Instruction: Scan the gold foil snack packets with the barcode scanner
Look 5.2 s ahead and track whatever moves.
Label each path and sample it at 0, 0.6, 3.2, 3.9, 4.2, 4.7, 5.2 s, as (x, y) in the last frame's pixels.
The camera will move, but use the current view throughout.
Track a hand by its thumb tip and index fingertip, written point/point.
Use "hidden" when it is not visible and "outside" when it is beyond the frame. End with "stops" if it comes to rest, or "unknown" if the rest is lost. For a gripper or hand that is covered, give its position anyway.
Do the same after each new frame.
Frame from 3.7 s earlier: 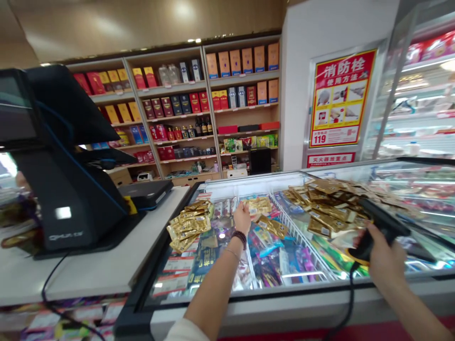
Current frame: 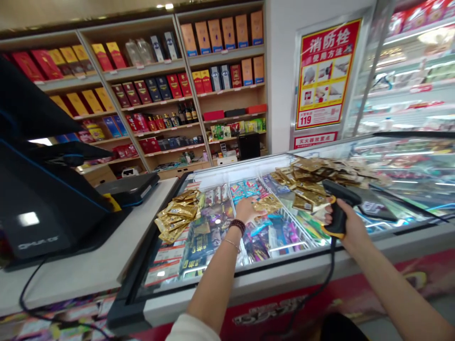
black barcode scanner: (340, 204) (292, 203) (356, 205) (373, 205) (374, 203) (368, 206) (283, 199)
gold foil snack packet: (267, 204) (249, 190) hidden hidden hidden hidden hidden
gold foil snack packet: hidden hidden hidden hidden hidden (270, 192) (234, 182)
left hand: (265, 211)/(259, 206) (244, 190)/(245, 188) (221, 195)/(224, 192) (299, 185)/(293, 181) (307, 183)/(298, 183) (259, 189)/(259, 187) (227, 186)/(222, 191)
right hand: (326, 196)/(330, 201) (283, 206)/(292, 214) (346, 188)/(339, 205) (373, 197)/(359, 203) (373, 197)/(362, 203) (361, 199)/(356, 203) (270, 198)/(277, 210)

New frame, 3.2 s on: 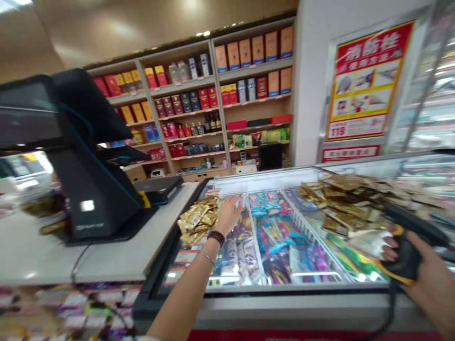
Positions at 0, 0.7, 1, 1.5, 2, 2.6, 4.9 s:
black barcode scanner: (411, 239) (438, 243) (440, 241) (431, 243) (312, 219) (294, 214) (437, 238)
gold foil snack packet: hidden hidden hidden (296, 207) (256, 192) (256, 192) (194, 236)
left hand: (241, 205)/(244, 201) (330, 203)/(322, 198) (340, 203)/(329, 201) (282, 203)/(281, 201) (249, 195)/(242, 200) (249, 194)/(243, 198) (276, 209)/(271, 203)
right hand: (396, 216)/(385, 236) (438, 233)/(415, 237) (438, 233)/(419, 238) (419, 233)/(410, 236) (297, 215)/(304, 230) (283, 214)/(291, 229) (415, 222)/(417, 232)

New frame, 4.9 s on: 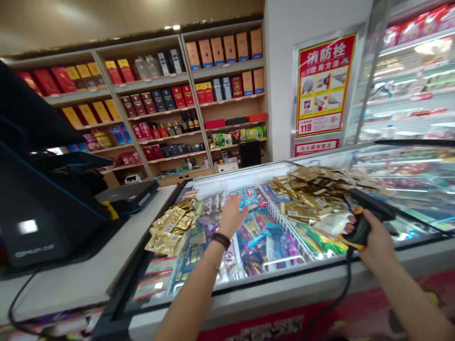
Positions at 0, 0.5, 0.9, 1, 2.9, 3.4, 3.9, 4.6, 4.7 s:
black barcode scanner: (366, 215) (360, 215) (355, 215) hidden hidden hidden (375, 215) (375, 214) (372, 216)
gold foil snack packet: (294, 212) (296, 210) (250, 202) (237, 201) (184, 192) (182, 202) hidden hidden hidden
gold foil snack packet: hidden hidden (300, 213) (300, 213) (300, 213) (300, 213) (300, 213) (271, 206) (258, 204)
left hand: (248, 205)/(243, 200) (281, 206)/(278, 206) (245, 200)/(243, 203) (231, 200)/(230, 203) (182, 189)/(182, 188) (178, 202)/(176, 197) unknown

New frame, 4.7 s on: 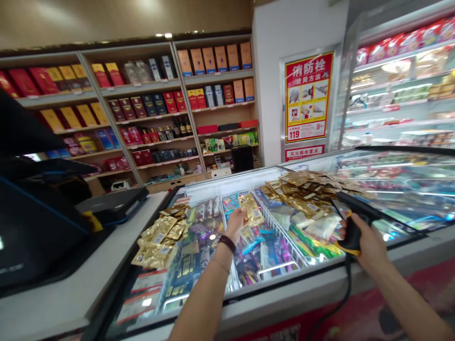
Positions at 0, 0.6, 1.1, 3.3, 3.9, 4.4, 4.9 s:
black barcode scanner: (355, 218) (249, 218) (249, 216) hidden (367, 218) (366, 217) (309, 221)
gold foil snack packet: (251, 209) (220, 201) (224, 200) hidden hidden hidden hidden
gold foil snack packet: hidden hidden hidden hidden (310, 209) (279, 211) (248, 212)
left hand: (250, 207)/(250, 211) (227, 202)/(223, 206) (229, 203)/(224, 202) (226, 215)/(226, 205) (308, 212)/(310, 203) unknown
right hand: (343, 213)/(344, 214) (239, 217)/(248, 229) (239, 217)/(247, 229) unknown

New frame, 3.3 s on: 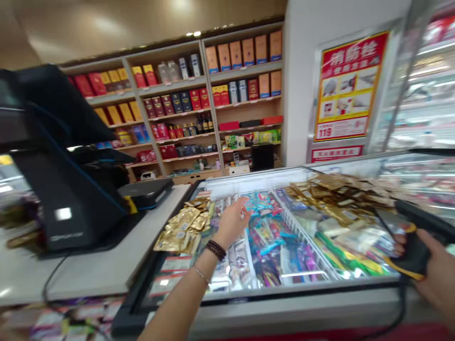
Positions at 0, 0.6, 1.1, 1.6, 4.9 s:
black barcode scanner: hidden (439, 239) (438, 237) (349, 231) (407, 234)
gold foil snack packet: hidden (347, 218) (308, 215) (272, 212) hidden
left hand: (250, 213)/(250, 203) (343, 221)/(347, 211) unknown

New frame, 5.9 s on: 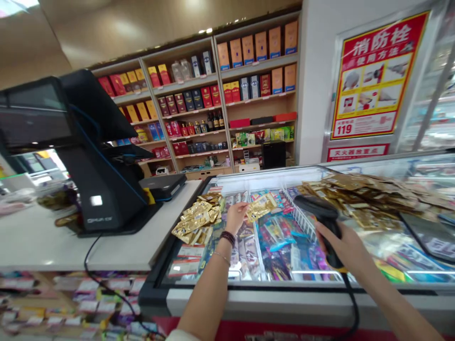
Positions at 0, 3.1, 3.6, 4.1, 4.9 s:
black barcode scanner: (323, 221) (428, 239) (426, 238) (370, 233) (295, 223)
gold foil snack packet: hidden hidden (318, 193) (272, 208) (261, 206)
left hand: (252, 207)/(251, 207) (344, 182)/(341, 189) (313, 197)/(312, 197) (259, 208)/(262, 206) (248, 204)/(253, 203)
right hand: (304, 224)/(314, 236) (417, 224)/(409, 229) (412, 224)/(408, 230) (348, 221)/(350, 228) (286, 230)/(296, 240)

